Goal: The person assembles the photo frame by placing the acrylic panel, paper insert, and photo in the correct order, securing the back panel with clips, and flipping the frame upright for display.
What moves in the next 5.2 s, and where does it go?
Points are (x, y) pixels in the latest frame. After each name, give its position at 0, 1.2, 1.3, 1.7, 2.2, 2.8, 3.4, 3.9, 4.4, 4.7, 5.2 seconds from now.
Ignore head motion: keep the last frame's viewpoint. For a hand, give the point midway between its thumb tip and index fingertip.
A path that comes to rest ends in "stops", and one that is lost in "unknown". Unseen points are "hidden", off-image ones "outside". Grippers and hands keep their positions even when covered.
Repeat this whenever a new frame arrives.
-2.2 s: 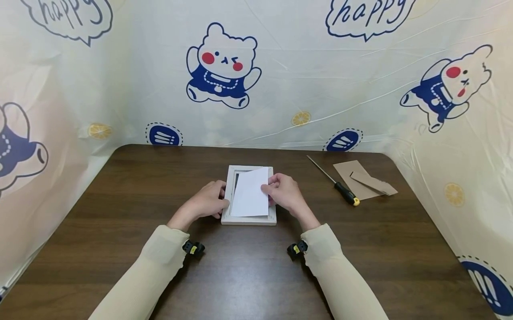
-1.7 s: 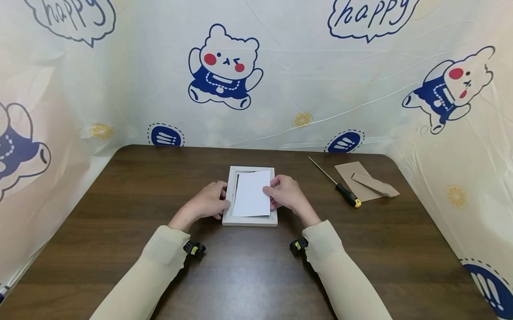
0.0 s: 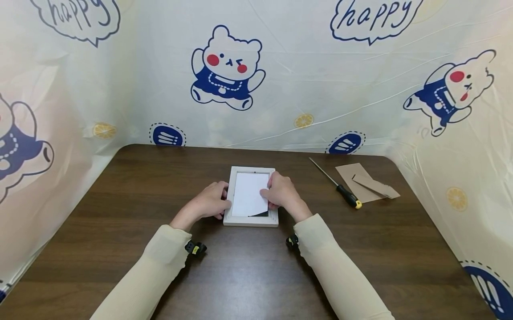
right hand: (259, 190) (256, 190) (256, 190) (256, 188) (276, 177) (320, 170) (354, 167) (361, 171) (360, 176) (360, 180) (364, 182)

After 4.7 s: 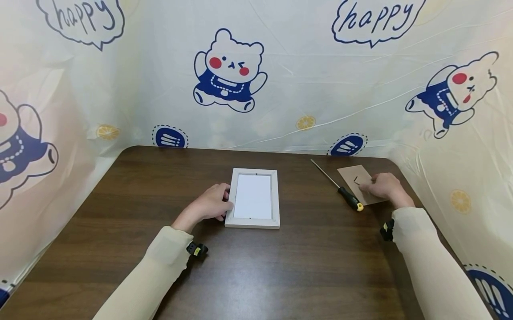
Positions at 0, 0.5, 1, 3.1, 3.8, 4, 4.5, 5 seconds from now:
brown back panel with stand: (363, 184) (364, 184) (365, 185) (351, 159) (314, 160) (307, 163) (292, 168) (280, 174)
right hand: (362, 182) (366, 183) (370, 186) (359, 153) (322, 158) (315, 160) (300, 168) (287, 174)

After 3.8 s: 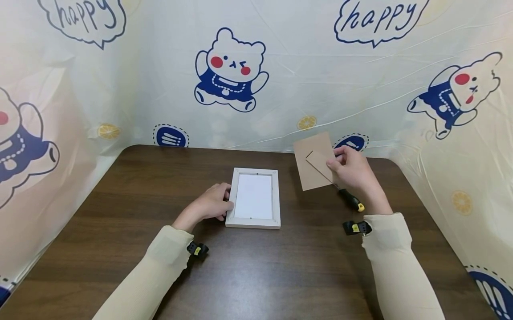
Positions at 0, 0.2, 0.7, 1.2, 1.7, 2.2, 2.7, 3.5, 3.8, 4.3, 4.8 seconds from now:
brown back panel with stand: (316, 161) (309, 164) (294, 168) (281, 175) (270, 179) (265, 183) (259, 187) (256, 191) stops
right hand: (323, 158) (316, 160) (301, 168) (288, 174) (276, 179) (271, 181) (264, 185) (260, 189) stops

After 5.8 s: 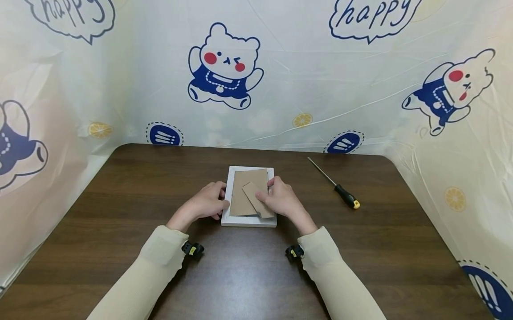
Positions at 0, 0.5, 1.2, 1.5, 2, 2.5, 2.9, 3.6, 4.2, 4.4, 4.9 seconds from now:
right hand: (255, 190) (256, 190) (256, 190) (256, 190) (254, 190) (253, 191) (253, 191) (289, 175) (334, 176) (336, 178) (335, 183)

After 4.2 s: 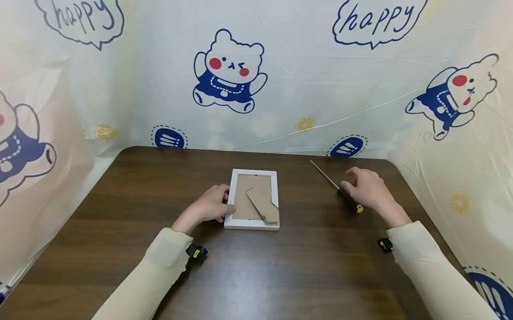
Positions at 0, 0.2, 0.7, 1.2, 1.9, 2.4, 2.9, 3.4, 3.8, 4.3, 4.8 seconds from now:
black and yellow screwdriver: (341, 191) (341, 191) (341, 191) (340, 191) (340, 191) (338, 190) (334, 187) (325, 186) (313, 183) (303, 182) (296, 181)
right hand: (337, 179) (339, 181) (338, 186) (335, 192) (337, 193) (336, 195) (332, 191) (318, 188) (304, 184) (294, 182) (288, 182)

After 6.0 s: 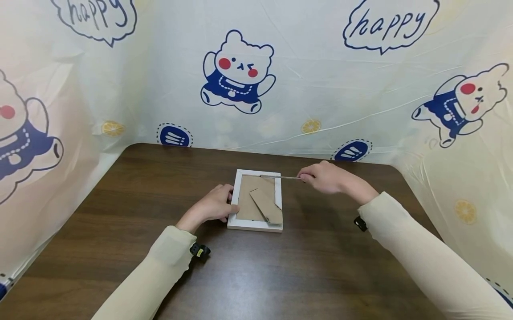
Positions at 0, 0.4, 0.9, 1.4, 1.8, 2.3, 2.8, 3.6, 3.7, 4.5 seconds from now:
black and yellow screwdriver: (301, 179) (302, 174) (300, 173) (300, 172) (300, 171) (297, 166) (296, 162) (296, 164) (296, 164) (283, 160)
right hand: (293, 177) (293, 174) (291, 173) (291, 173) (291, 172) (289, 166) (286, 163) (286, 164) (287, 165) (283, 159)

